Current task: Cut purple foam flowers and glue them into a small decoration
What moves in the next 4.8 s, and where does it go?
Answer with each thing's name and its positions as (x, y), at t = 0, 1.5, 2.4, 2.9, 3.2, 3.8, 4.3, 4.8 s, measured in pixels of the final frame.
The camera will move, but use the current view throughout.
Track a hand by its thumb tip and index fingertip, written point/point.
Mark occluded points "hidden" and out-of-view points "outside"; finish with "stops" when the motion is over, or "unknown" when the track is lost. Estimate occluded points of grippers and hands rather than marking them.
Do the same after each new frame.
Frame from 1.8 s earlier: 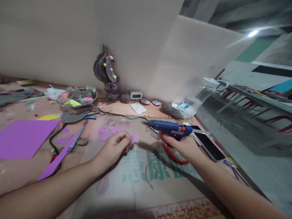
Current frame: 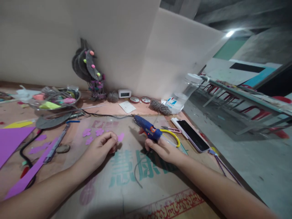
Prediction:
blue hot glue gun: (147, 128) (141, 132) (154, 134) (149, 142) stops
purple foam flower: (120, 137) (141, 172) (120, 136) stops
left hand: (120, 137)/(114, 146) (131, 177)/(131, 178) (117, 135)/(113, 144) stops
right hand: (147, 141)/(141, 133) (142, 144)/(138, 131) (147, 139)/(150, 150) (143, 148)/(149, 154) (142, 148)/(141, 142) (142, 148)/(140, 142) (141, 147)/(139, 141) (141, 147)/(136, 142)

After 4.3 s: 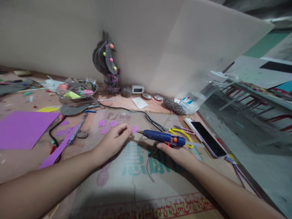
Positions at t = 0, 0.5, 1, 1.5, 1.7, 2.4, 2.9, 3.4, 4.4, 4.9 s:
blue hot glue gun: (164, 138) (164, 138) (163, 137) (172, 119) (163, 98) (154, 99) stops
purple foam flower: (135, 129) (135, 129) (135, 129) (135, 128) (135, 127) (136, 128) (135, 127) (135, 128) (142, 143) (143, 145)
left hand: (131, 129)/(129, 137) (131, 129)/(128, 137) (132, 130)/(128, 137) (132, 128)/(128, 136) (132, 128)/(128, 136) (132, 128)/(129, 136) (132, 129)/(128, 136) (131, 129)/(129, 136) (138, 142)/(135, 149) (138, 144)/(136, 151)
right hand: (154, 144)/(151, 137) (154, 144)/(149, 138) (155, 143)/(151, 137) (165, 124)/(158, 125) (158, 106)/(158, 105) (159, 110)/(159, 104) (157, 151)/(156, 145) (155, 179)/(147, 179) (155, 149)/(146, 149) (152, 150)/(147, 154)

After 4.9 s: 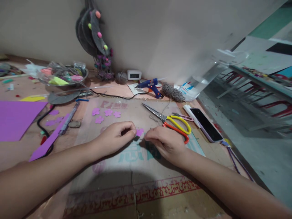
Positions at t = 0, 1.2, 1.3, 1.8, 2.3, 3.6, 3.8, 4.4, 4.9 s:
left hand: (135, 131)/(132, 138) (136, 133)/(133, 141) (136, 134)/(133, 141) (136, 132)/(131, 139) (138, 130)/(133, 138) (139, 137)/(138, 139) stops
right hand: (149, 137)/(144, 141) (142, 141)/(143, 139) (143, 140)/(144, 139) (150, 146)/(151, 131) (146, 132)/(137, 129) (145, 130)/(147, 134) (144, 131)/(145, 135) stops

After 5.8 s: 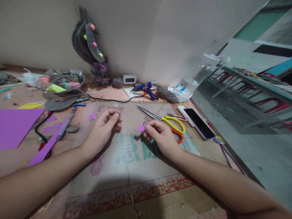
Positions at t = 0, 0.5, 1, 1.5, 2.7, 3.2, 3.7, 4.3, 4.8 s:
purple foam flower: (141, 128) (142, 126) (141, 127) (137, 135) (134, 130) (134, 130) (133, 129) (132, 129) (135, 130)
short piece of gray twine: (145, 122) (146, 120) (146, 121) (141, 129) (142, 130) (146, 130) (145, 130) (138, 126) (140, 125)
pink thread snips: (177, 117) (177, 117) (177, 117) (177, 117) (177, 117) (174, 114) (176, 110) (143, 134) (149, 135)
left hand: (120, 114)/(121, 115) (121, 118)/(122, 127) (131, 125)/(130, 131) (132, 133)/(132, 139) (132, 130)/(129, 137) (130, 129)/(129, 137) (128, 129)/(127, 136) (129, 129)/(125, 136) (131, 129)/(128, 137)
right hand: (144, 126)/(146, 131) (146, 123)/(148, 129) (145, 125)/(147, 129) (141, 129)/(141, 138) (151, 122)/(152, 130) (176, 113)/(172, 112) (174, 107)/(172, 108) (148, 136)/(142, 132) (136, 137)/(134, 133)

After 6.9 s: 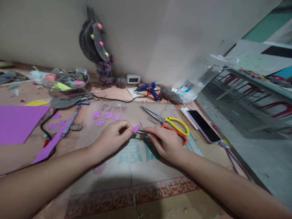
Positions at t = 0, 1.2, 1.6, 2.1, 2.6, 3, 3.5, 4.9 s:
purple foam flower: (136, 129) (136, 128) (135, 127) (140, 136) (140, 136) (140, 133) (143, 130) (138, 129)
short piece of gray twine: (141, 125) (142, 125) (146, 129) (145, 129) (144, 129) (145, 128) (148, 123) (147, 126)
pink thread snips: (145, 133) (145, 133) (139, 147) (146, 147) stops
left hand: (132, 129)/(130, 136) (132, 128)/(131, 135) (132, 126)/(130, 134) (135, 135)/(133, 142) (135, 136)/(134, 142) (135, 132)/(134, 140) (127, 134)/(128, 141) (134, 127)/(132, 133)
right hand: (150, 135)/(144, 131) (151, 134)/(145, 130) (144, 143)/(141, 144) (141, 135)/(143, 138) (142, 134)/(144, 139) (143, 133)/(143, 134) (146, 127)/(146, 130) (152, 122)/(155, 132)

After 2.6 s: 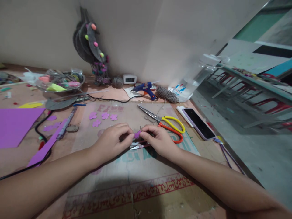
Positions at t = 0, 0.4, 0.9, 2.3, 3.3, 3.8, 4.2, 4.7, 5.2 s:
blue hot glue gun: (145, 89) (145, 89) (145, 89) (145, 89) (145, 89) (145, 89) (143, 88) (165, 94) (170, 120)
purple foam flower: (137, 134) (136, 132) (140, 129) (134, 128) (133, 122) (135, 125) (135, 125) (132, 123) (134, 125)
short piece of gray twine: (141, 128) (141, 127) (144, 122) (143, 125) (143, 130) stops
left hand: (132, 135)/(130, 141) (132, 131)/(130, 139) (123, 134)/(125, 140) (131, 127)/(129, 132) (130, 121)/(126, 127) (131, 123)/(129, 127) (131, 123)/(129, 128) (129, 122)/(127, 128) (131, 124)/(129, 128)
right hand: (138, 133)/(141, 138) (139, 132)/(140, 133) (142, 126)/(142, 129) (148, 121)/(152, 130) (175, 108)/(172, 121) (154, 96)/(154, 89) (145, 93)/(148, 93) (158, 100)/(155, 99) (155, 121)/(154, 119)

